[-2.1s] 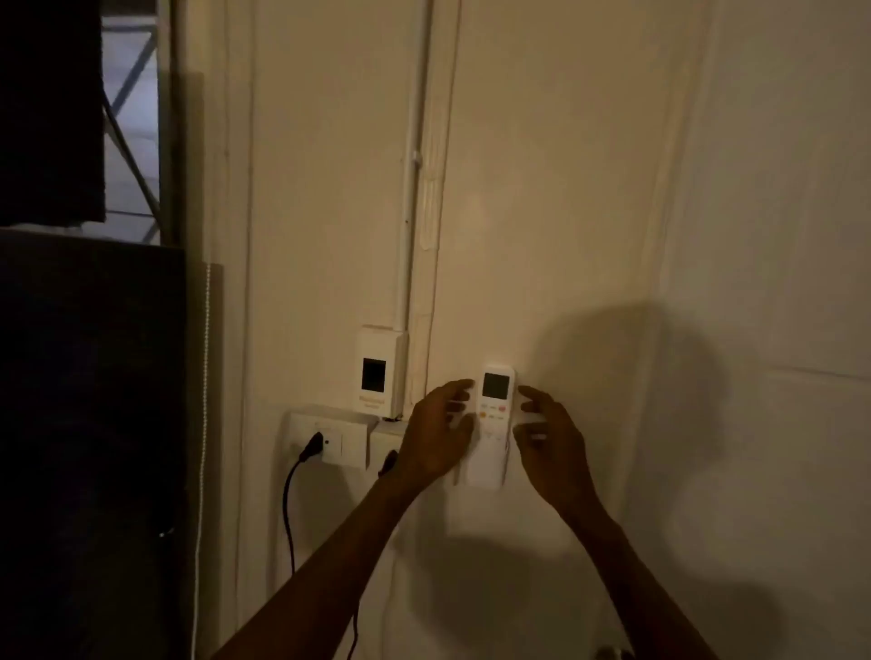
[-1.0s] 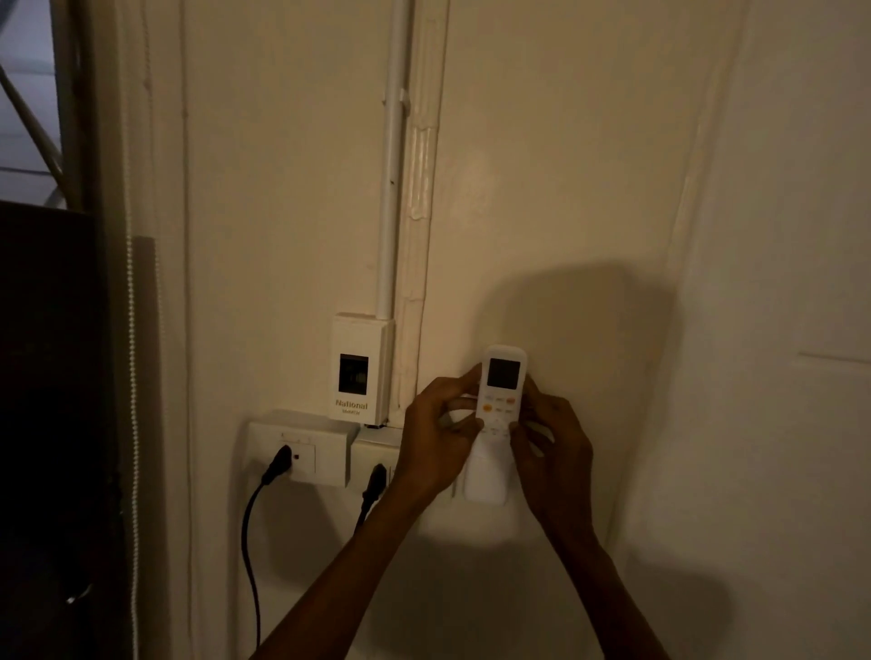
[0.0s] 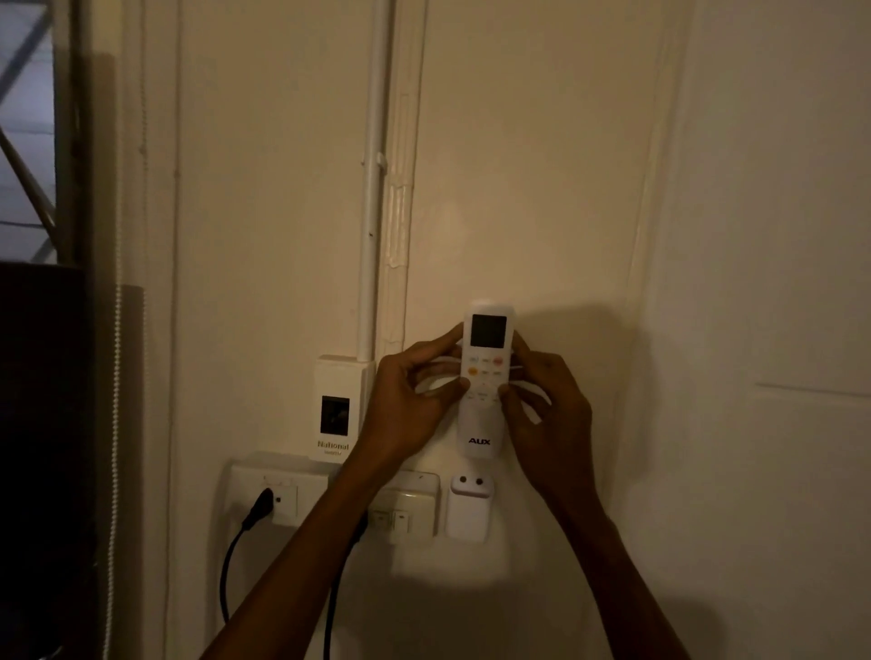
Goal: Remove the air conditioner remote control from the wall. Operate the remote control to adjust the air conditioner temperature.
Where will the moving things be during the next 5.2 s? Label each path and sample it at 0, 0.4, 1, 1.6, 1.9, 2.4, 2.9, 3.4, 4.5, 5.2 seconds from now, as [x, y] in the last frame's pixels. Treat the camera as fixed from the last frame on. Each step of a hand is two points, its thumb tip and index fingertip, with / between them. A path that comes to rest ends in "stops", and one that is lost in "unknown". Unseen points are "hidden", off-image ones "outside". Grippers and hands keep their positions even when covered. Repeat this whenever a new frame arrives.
white AUX air conditioner remote: [485, 382] [516, 414] [577, 531] hidden hidden hidden hidden hidden hidden hidden
left hand: [466, 384]/[457, 327] [490, 414]/[482, 347] [527, 511]/[516, 379] unknown
right hand: [502, 382]/[516, 337] [531, 415]/[546, 370] [577, 520]/[609, 411] unknown

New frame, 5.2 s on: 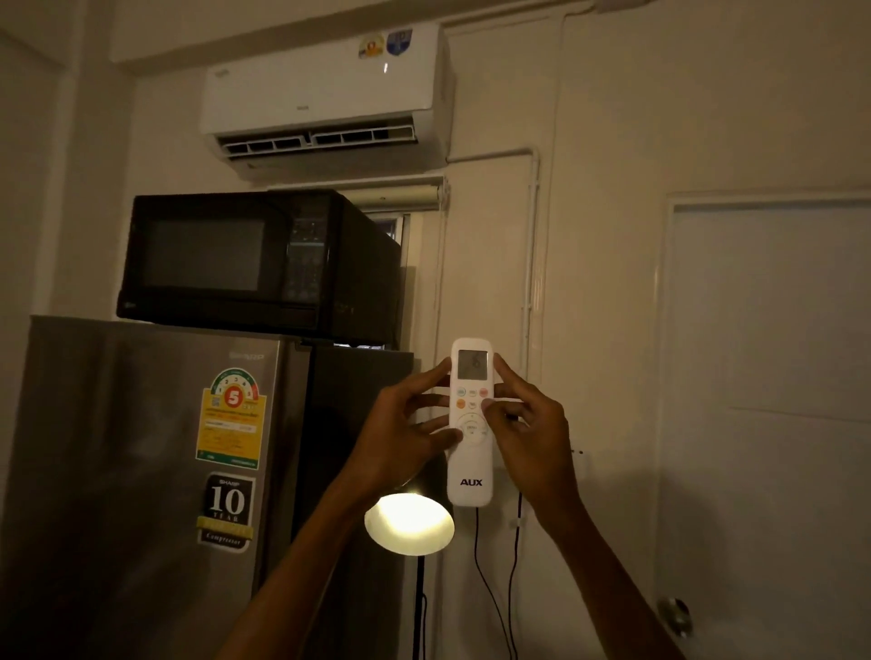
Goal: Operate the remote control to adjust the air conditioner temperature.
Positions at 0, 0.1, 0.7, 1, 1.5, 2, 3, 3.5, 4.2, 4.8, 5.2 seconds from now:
white AUX air conditioner remote: [471, 422] [462, 414] [395, 357] [388, 351] [384, 349] [387, 350] [398, 360] [393, 363] [392, 365] [386, 366] [386, 371]
left hand: [458, 430]/[452, 363] [449, 423]/[443, 354] [378, 367]/[374, 293] [371, 359]/[367, 286] [369, 356]/[363, 287] [371, 357]/[368, 289] [382, 373]/[382, 297] [377, 376]/[377, 302] [377, 377]/[375, 305] [370, 380]/[368, 307] [369, 384]/[367, 312]
right hand: [482, 401]/[499, 357] [474, 394]/[492, 347] [404, 339]/[424, 289] [398, 327]/[419, 284] [394, 330]/[414, 288] [398, 330]/[418, 286] [406, 342]/[425, 295] [404, 342]/[424, 299] [398, 349]/[419, 304] [385, 365]/[411, 306] [383, 374]/[410, 312]

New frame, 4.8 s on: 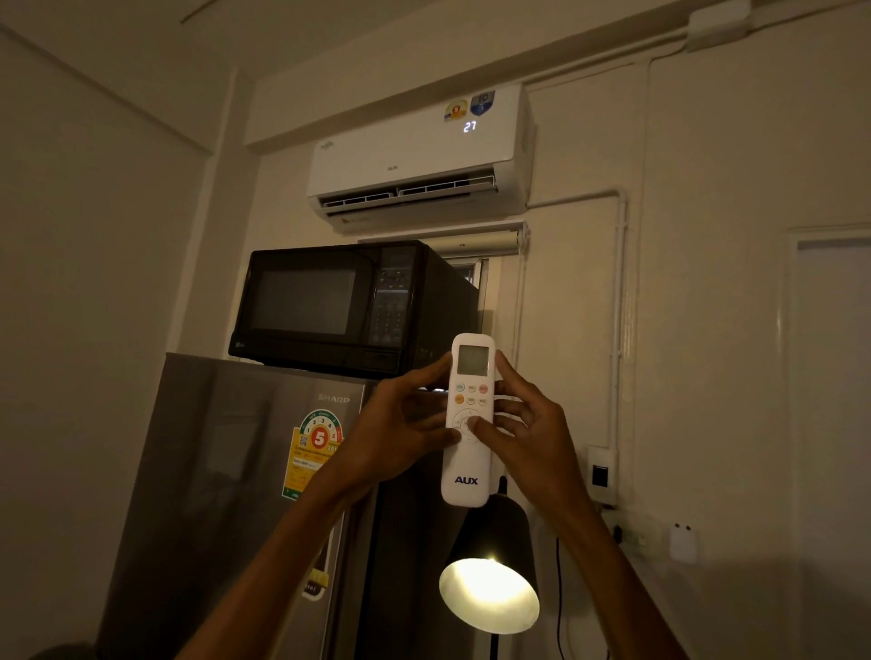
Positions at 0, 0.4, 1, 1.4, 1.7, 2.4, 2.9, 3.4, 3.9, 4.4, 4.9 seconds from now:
white AUX air conditioner remote: [470, 419] [470, 424] [479, 428] [482, 427] [479, 426] [483, 427] [486, 417] [470, 408] [456, 387] [454, 328] [464, 290]
left hand: [453, 433]/[453, 356] [452, 437]/[452, 361] [461, 441]/[463, 365] [464, 439]/[466, 364] [462, 439]/[464, 363] [464, 439]/[468, 362] [468, 429]/[471, 352] [452, 420]/[454, 342] [439, 400]/[438, 324] [440, 338]/[438, 268] [450, 298]/[448, 228]
right hand: [469, 418]/[497, 356] [467, 427]/[496, 362] [476, 431]/[507, 368] [479, 430]/[510, 364] [477, 429]/[509, 365] [480, 429]/[512, 364] [481, 421]/[514, 353] [465, 412]/[499, 342] [452, 392]/[485, 324] [450, 332]/[483, 265] [459, 292]/[492, 228]

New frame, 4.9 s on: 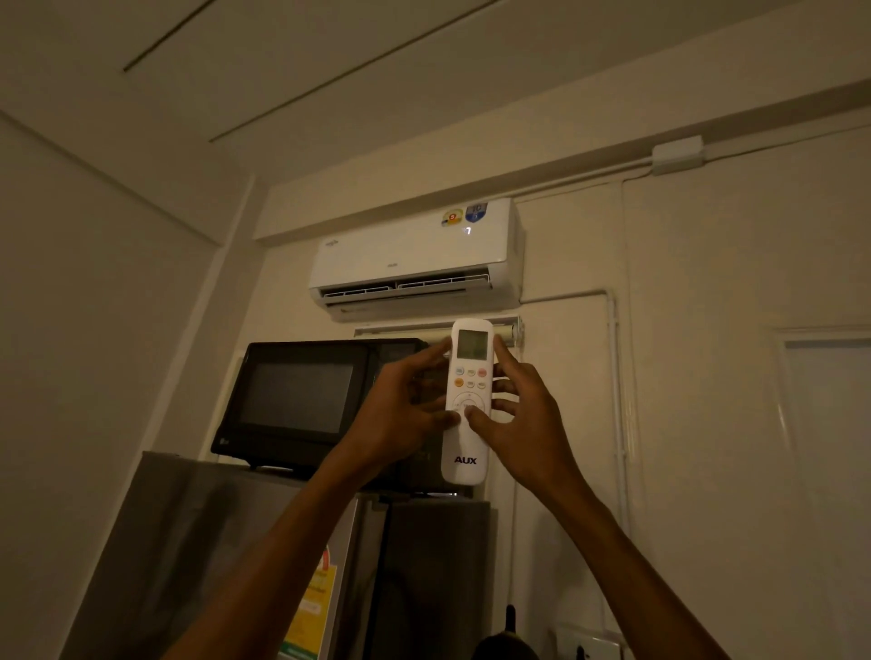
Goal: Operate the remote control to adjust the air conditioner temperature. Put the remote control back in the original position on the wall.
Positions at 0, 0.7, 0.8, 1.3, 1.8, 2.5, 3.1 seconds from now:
white AUX air conditioner remote: [468, 401] [513, 412] [529, 418] [639, 446] [712, 500] [708, 603] [716, 617]
left hand: [454, 411]/[452, 339] [500, 423]/[495, 353] [517, 427]/[511, 357] [630, 456]/[617, 393] [708, 513]/[688, 452] [707, 617]/[684, 561] [713, 631]/[691, 581]
right hand: [463, 404]/[496, 339] [509, 416]/[539, 351] [526, 421]/[556, 358] [636, 449]/[661, 393] [710, 505]/[728, 452] [706, 608]/[717, 562] [716, 623]/[728, 581]

